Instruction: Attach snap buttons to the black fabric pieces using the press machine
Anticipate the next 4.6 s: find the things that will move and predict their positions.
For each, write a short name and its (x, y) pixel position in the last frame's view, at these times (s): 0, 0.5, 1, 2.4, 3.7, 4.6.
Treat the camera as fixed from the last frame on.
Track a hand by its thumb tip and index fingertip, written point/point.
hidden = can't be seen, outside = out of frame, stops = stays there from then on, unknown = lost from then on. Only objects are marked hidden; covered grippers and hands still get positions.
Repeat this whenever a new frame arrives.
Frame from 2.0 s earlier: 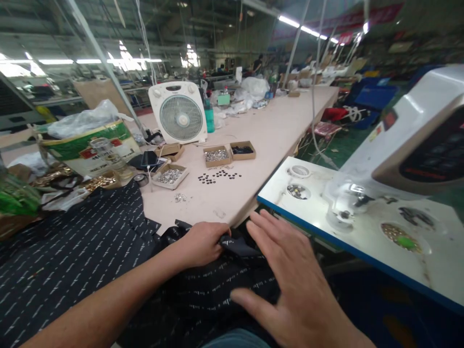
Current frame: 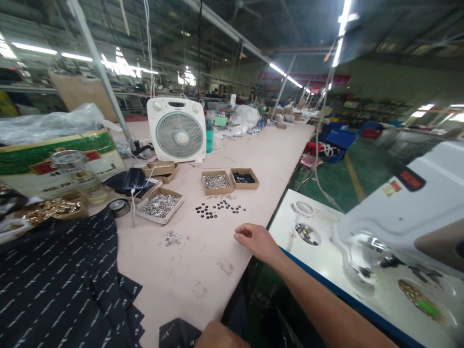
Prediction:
black printed fabric piece: hidden hidden (196, 346) outside outside outside
small black snap button: hidden (212, 214) (223, 238) outside hidden hidden
right hand: (235, 234)/(234, 235) (215, 215)/(213, 218) (225, 239)/(225, 241) outside outside outside

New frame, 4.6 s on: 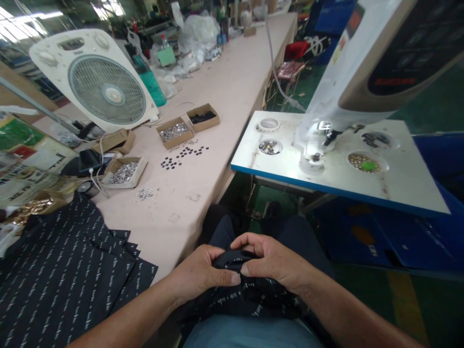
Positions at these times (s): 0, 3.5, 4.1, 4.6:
black printed fabric piece: (236, 288) hidden hidden (281, 224)
right hand: (242, 272)/(233, 250) (328, 147)/(331, 148) (330, 144)/(332, 143) (280, 222)/(278, 182)

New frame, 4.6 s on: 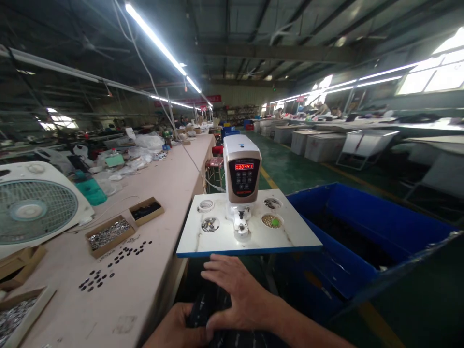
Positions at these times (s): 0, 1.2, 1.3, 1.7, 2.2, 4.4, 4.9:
black printed fabric piece: (218, 319) (249, 257) (249, 257) (247, 257) (244, 259) hidden (364, 240)
left hand: (220, 337)/(213, 332) (245, 228)/(243, 229) (244, 227)/(243, 229) (243, 226)/(242, 228) (241, 225)/(237, 224) unknown
right hand: (214, 318)/(207, 270) (244, 223)/(248, 231) (243, 223)/(248, 230) (242, 222)/(247, 229) (243, 223)/(244, 222) unknown

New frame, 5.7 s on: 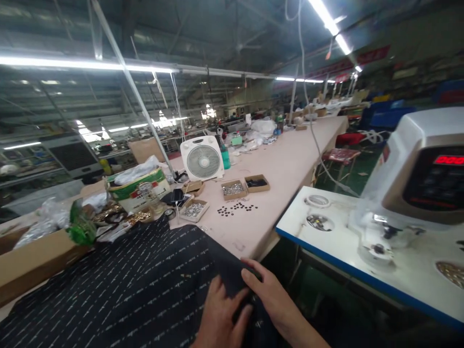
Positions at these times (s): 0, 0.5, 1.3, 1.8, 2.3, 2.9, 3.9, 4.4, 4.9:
black printed fabric piece: (141, 295) (234, 303) (251, 314) (258, 326) (255, 306) (264, 321) (279, 279) (275, 285) (270, 291)
small black snap button: hidden hidden hidden hidden hidden hidden hidden (227, 213) (230, 224)
left hand: (241, 302)/(247, 285) (238, 275)/(234, 235) (252, 290)/(255, 293) (271, 301)/(278, 302) (249, 284)/(256, 288) (269, 310)/(273, 307) (275, 301)/(261, 302) unknown
right hand: (246, 270)/(239, 262) (295, 270)/(290, 275) (280, 296)/(283, 303) (289, 291)/(280, 293) (276, 299)/(276, 301) (283, 295)/(277, 297) (239, 231)/(239, 229) (229, 214)/(228, 216) (230, 221)/(230, 224)

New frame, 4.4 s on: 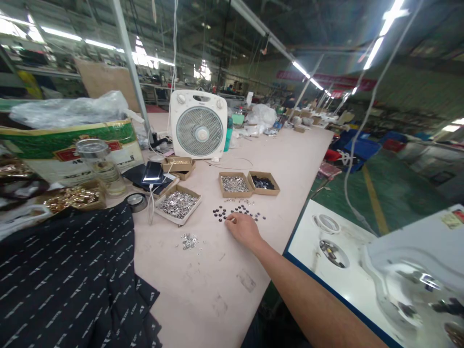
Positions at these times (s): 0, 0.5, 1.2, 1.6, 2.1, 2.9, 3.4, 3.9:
small black snap button: (225, 218) (236, 246) outside outside hidden hidden hidden hidden
right hand: (229, 222)/(227, 223) (238, 241)/(237, 244) outside outside outside unknown

